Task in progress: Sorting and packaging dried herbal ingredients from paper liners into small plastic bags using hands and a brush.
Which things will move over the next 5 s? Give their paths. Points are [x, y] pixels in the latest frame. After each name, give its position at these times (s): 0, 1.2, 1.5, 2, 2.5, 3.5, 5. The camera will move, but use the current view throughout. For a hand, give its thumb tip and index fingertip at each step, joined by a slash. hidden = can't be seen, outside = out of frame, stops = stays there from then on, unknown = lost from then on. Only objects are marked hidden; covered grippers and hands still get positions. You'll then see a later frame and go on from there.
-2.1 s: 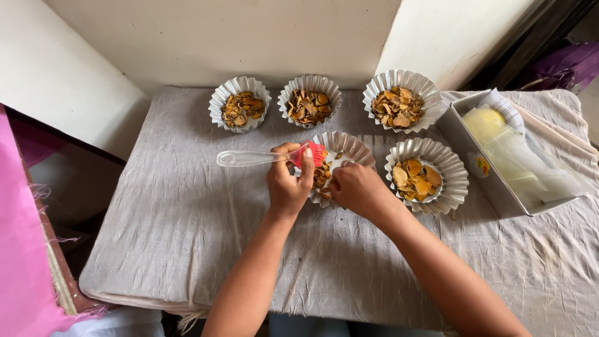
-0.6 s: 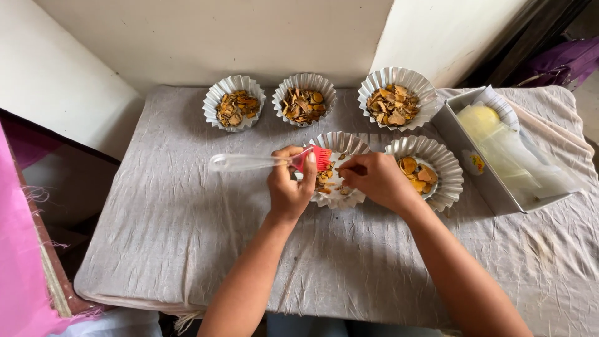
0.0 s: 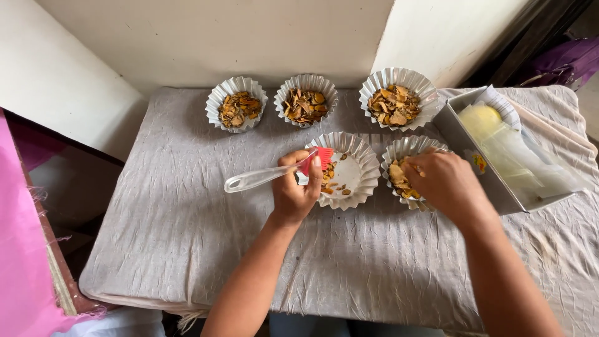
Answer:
red silicone brush with clear handle: [283, 170] [270, 156] [270, 152] [275, 154] [269, 152] [275, 159] [271, 154]
left hand: [317, 161]/[308, 157] [306, 154]/[296, 149] [304, 152]/[294, 147] [310, 154]/[300, 149] [304, 152]/[295, 148] [313, 158]/[302, 153] [307, 153]/[297, 149]
right hand: [402, 167]/[402, 163] [406, 161]/[404, 156] [343, 177]/[338, 163] [334, 176]/[337, 168] [391, 171]/[388, 157] [339, 170]/[339, 168] [365, 169]/[368, 163]

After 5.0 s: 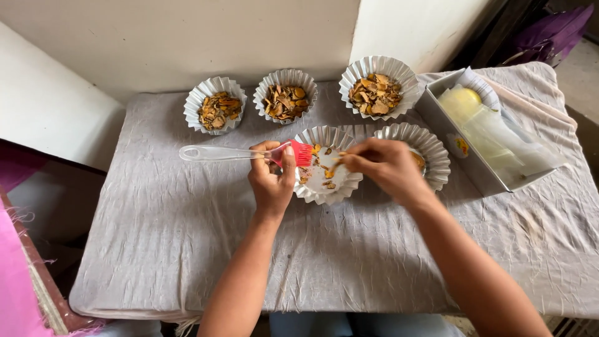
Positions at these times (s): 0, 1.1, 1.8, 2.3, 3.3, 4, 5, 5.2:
red silicone brush with clear handle: [251, 154] [246, 156] [252, 153] [253, 152] [237, 158] [253, 154] [237, 152] [237, 154]
left hand: [288, 151]/[277, 148] [287, 150]/[275, 146] [289, 150]/[277, 145] [289, 150]/[277, 145] [275, 149]/[264, 146] [289, 152]/[278, 147] [274, 146]/[261, 143] [275, 147]/[262, 144]
right hand: [345, 162]/[348, 156] [317, 164]/[322, 164] [377, 164]/[374, 151] [327, 177]/[328, 177] [317, 172]/[313, 157] [330, 147]/[330, 142] [310, 169]/[307, 163] [307, 175]/[304, 172]

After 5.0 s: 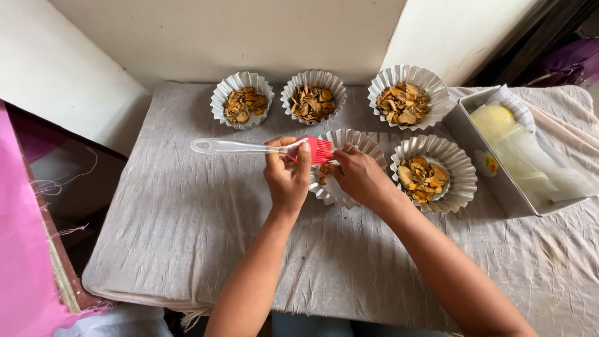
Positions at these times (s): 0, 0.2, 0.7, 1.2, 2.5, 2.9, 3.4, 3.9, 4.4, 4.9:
red silicone brush with clear handle: [267, 149] [267, 151] [272, 149] [287, 151] [293, 150] [255, 155] [269, 152] [276, 144] [275, 149] [276, 149]
left hand: [303, 146]/[291, 142] [304, 147]/[291, 143] [308, 149]/[295, 144] [322, 155]/[309, 149] [322, 153]/[311, 148] [287, 143]/[276, 140] [300, 145]/[289, 141] [305, 147]/[296, 141] [306, 148]/[295, 143] [310, 150]/[299, 145]
right hand: [333, 172]/[330, 166] [329, 178]/[327, 174] [344, 179]/[345, 180] [367, 156]/[367, 147] [368, 162]/[366, 154] [428, 190]/[421, 183] [363, 181]/[365, 181] [331, 183]/[336, 181] [341, 174]/[339, 169] [416, 162]/[415, 150]

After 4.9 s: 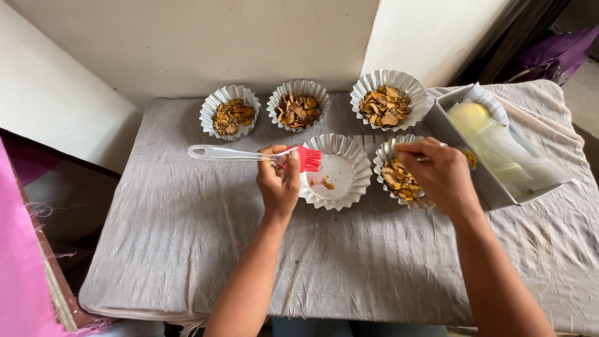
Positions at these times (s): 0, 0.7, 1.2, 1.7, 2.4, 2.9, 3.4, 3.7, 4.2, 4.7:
red silicone brush with clear handle: [259, 156] [186, 90] [256, 92] [263, 108] stops
fluted silver liner cup: [332, 171] [332, 171] [332, 171] [332, 171] [335, 175] [274, 173] stops
fluted silver liner cup: [412, 171] [412, 171] [412, 171] [412, 171] [412, 171] [375, 173] [372, 179] stops
small clear plastic bag: hidden hidden hidden hidden [529, 163] [529, 163] [512, 153] [533, 161] [448, 210] [472, 230]
left hand: [294, 155]/[284, 151] [197, 109]/[203, 110] [241, 107]/[241, 103] [256, 118]/[260, 108] [314, 214]/[318, 202] [255, 211]/[260, 203] [291, 217]/[298, 202] [350, 208]/[357, 197] [418, 252]/[424, 212] [452, 253]/[449, 202]
right hand: [395, 161]/[393, 150] [401, 169]/[401, 164] [399, 171]/[399, 167] [397, 173]/[397, 167] [439, 202]/[439, 195] [404, 207]/[401, 186] [513, 168]/[520, 152] [546, 157]/[549, 158] [474, 199]/[464, 191] [434, 281]/[498, 178]

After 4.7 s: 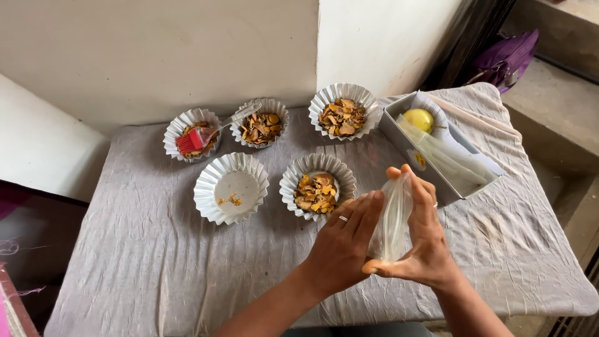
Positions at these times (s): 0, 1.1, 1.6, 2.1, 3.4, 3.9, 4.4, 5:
small clear plastic bag: [391, 219] [362, 171] [354, 174] [355, 171] [348, 173] [348, 176] [350, 178] [361, 169]
handful of dried orange herb slices: hidden [316, 187] [318, 184] [313, 173] [334, 169] [343, 172] [349, 180] [363, 170]
left hand: [385, 243]/[378, 197] [313, 204]/[313, 181] [319, 195]/[319, 179] [320, 177]/[319, 165] [334, 171]/[341, 147] [333, 162]/[349, 150] [335, 174]/[339, 166] [315, 178]/[317, 167]
right hand: [368, 270]/[411, 171] [346, 200]/[359, 140] [344, 204]/[351, 148] [342, 196]/[347, 145] [328, 202]/[349, 145] [330, 201]/[352, 144] [330, 209]/[364, 143] [346, 194]/[373, 137]

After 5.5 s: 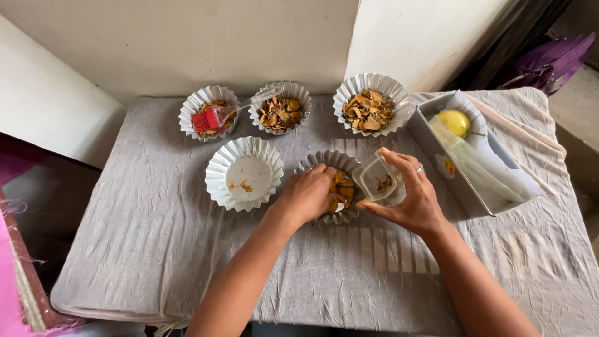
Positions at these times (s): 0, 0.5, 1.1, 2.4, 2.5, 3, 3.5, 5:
small clear plastic bag: [379, 181] [372, 183] [366, 172] [370, 175] [373, 176] [367, 165] [346, 149] [366, 163]
handful of dried orange herb slices: [337, 187] [334, 189] [322, 167] [370, 170] [374, 173] [367, 160] [350, 156] [373, 171]
left hand: [332, 199]/[330, 183] [331, 192]/[333, 183] [328, 173]/[327, 163] [365, 179]/[357, 161] [380, 200]/[362, 174] [364, 182]/[364, 183] [333, 171]/[332, 170] [358, 184]/[357, 185]
right hand: [359, 205]/[383, 149] [356, 208]/[374, 155] [352, 201]/[375, 149] [349, 198]/[388, 143] [351, 197]/[391, 145] [358, 200]/[411, 135] [385, 165]/[382, 152] [393, 180]/[415, 137]

